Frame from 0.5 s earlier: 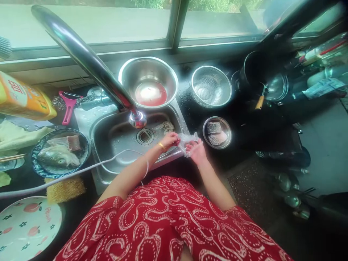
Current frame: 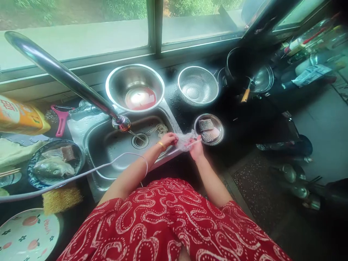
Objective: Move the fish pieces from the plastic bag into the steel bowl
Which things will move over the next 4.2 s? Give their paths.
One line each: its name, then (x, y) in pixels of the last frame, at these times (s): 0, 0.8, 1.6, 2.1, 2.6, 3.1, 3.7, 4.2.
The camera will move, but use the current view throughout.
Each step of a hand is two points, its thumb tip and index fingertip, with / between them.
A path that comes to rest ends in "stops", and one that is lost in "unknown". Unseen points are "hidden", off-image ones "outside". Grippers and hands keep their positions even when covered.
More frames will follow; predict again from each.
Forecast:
clear plastic bag: (185, 141) (190, 141) (190, 145) stops
right hand: (200, 134)/(188, 138) (201, 138)/(194, 136) (205, 151)/(203, 149) (204, 156)/(203, 156) (202, 155)/(201, 155) (204, 157)/(202, 157) (205, 154)/(204, 153) (202, 155)/(201, 153)

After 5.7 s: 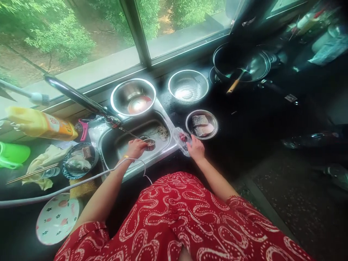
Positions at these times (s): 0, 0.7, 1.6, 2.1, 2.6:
clear plastic bag: (183, 141) (184, 141) (189, 143) (190, 143) (187, 146)
round metal sink strainer: (149, 144) (154, 140) (184, 139) stops
left hand: (145, 147)/(148, 147) (150, 143)/(153, 143) (181, 135)/(179, 137) (182, 134)/(179, 137) (178, 132)/(176, 138)
right hand: (187, 143)/(190, 135) (189, 134)/(189, 135) (195, 132)/(196, 133) (199, 134)/(196, 133) (190, 136)/(188, 137)

